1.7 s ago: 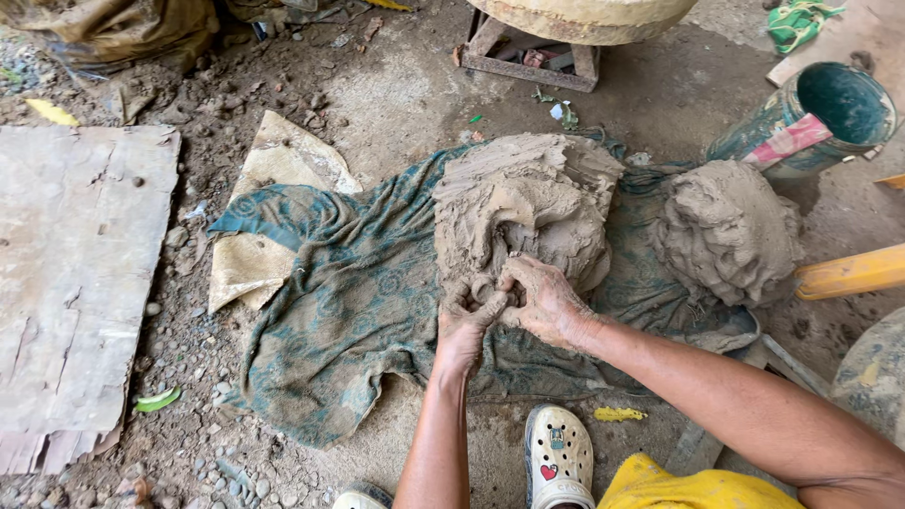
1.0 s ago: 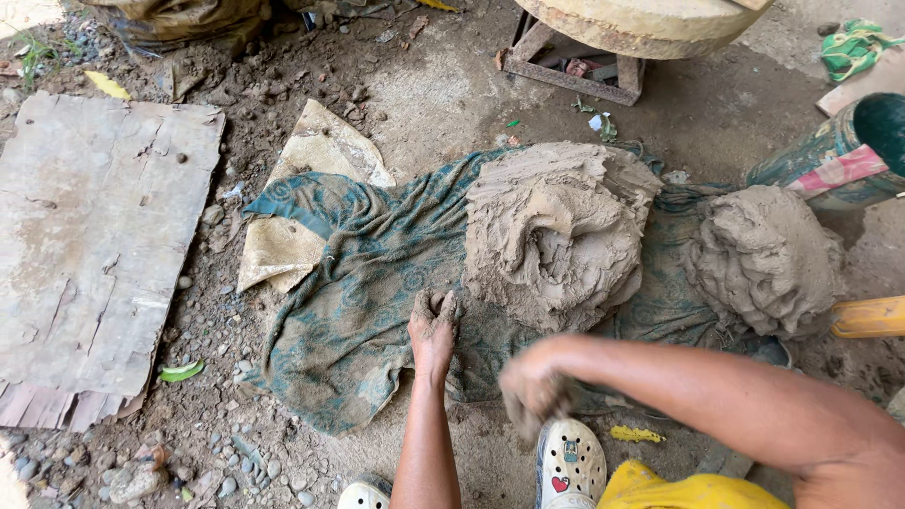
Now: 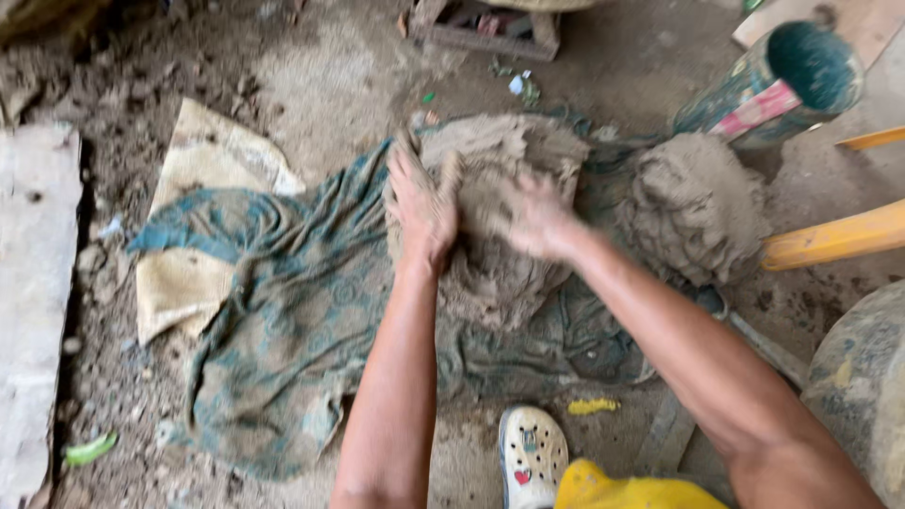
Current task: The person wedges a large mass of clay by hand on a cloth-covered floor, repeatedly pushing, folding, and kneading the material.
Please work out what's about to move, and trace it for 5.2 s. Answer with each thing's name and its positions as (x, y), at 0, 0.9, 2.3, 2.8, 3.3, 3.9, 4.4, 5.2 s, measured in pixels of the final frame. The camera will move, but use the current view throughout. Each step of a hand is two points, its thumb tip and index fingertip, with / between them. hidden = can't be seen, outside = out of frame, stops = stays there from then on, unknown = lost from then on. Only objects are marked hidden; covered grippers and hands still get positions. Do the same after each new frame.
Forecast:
large mass of gray-brown clay: (488, 226) (484, 209) (484, 241) (489, 245) (484, 245) (484, 244) (481, 241) (487, 228)
left hand: (461, 168)/(398, 142) (453, 234)/(422, 192) (457, 315)/(422, 270) (457, 313)/(427, 267) (454, 314)/(425, 266) (453, 312)/(423, 267) (453, 310)/(420, 266) (477, 303)/(452, 232)
right hand: (488, 219)/(496, 174) (518, 201)/(511, 173) (512, 289)/(516, 247) (604, 268)/(592, 266) (587, 272)/(577, 286) (540, 282)/(549, 239) (515, 278)/(515, 245) (505, 294)/(537, 208)

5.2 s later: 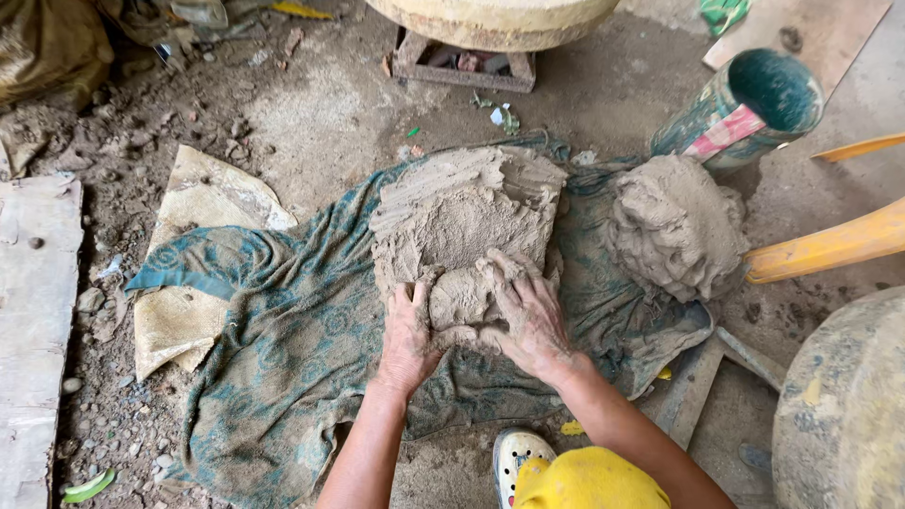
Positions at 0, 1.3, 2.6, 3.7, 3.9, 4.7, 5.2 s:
large mass of gray-brown clay: (462, 269) (471, 250) (466, 249) (467, 256) (467, 256) (468, 258) (466, 265)
left hand: (459, 339)/(432, 272) (437, 237)/(433, 220) (419, 237)/(425, 220) (425, 284)/(430, 258) (423, 277)/(428, 241) (427, 283)/(434, 257) (460, 303)/(426, 252)
right hand: (483, 331)/(507, 248) (464, 325)/(474, 294) (468, 293)/(476, 273) (505, 270)/(483, 238) (500, 261)/(487, 221) (503, 277)/(494, 240) (495, 309)/(502, 261)

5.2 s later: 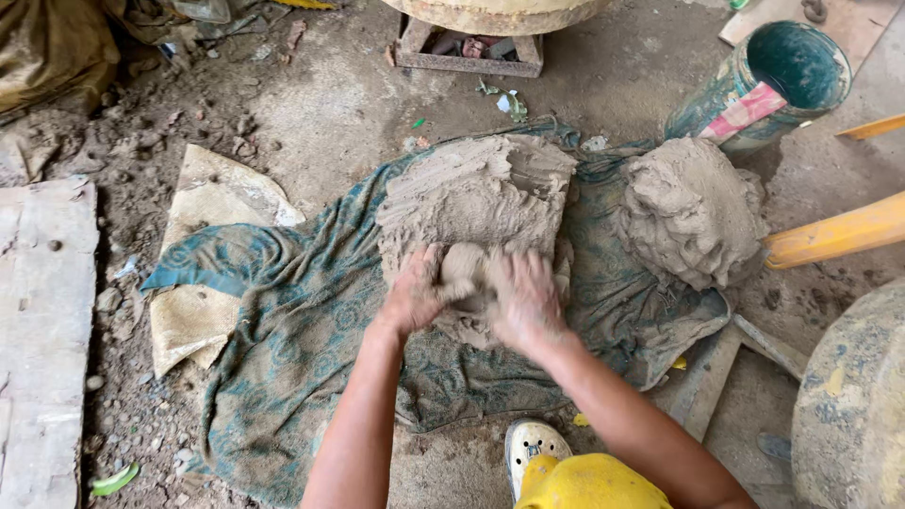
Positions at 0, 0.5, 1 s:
left hand: (466, 293)/(431, 242) (446, 299)/(425, 254) (430, 312)/(413, 256)
right hand: (502, 298)/(508, 249) (488, 262)/(491, 260) (472, 253)/(477, 252)

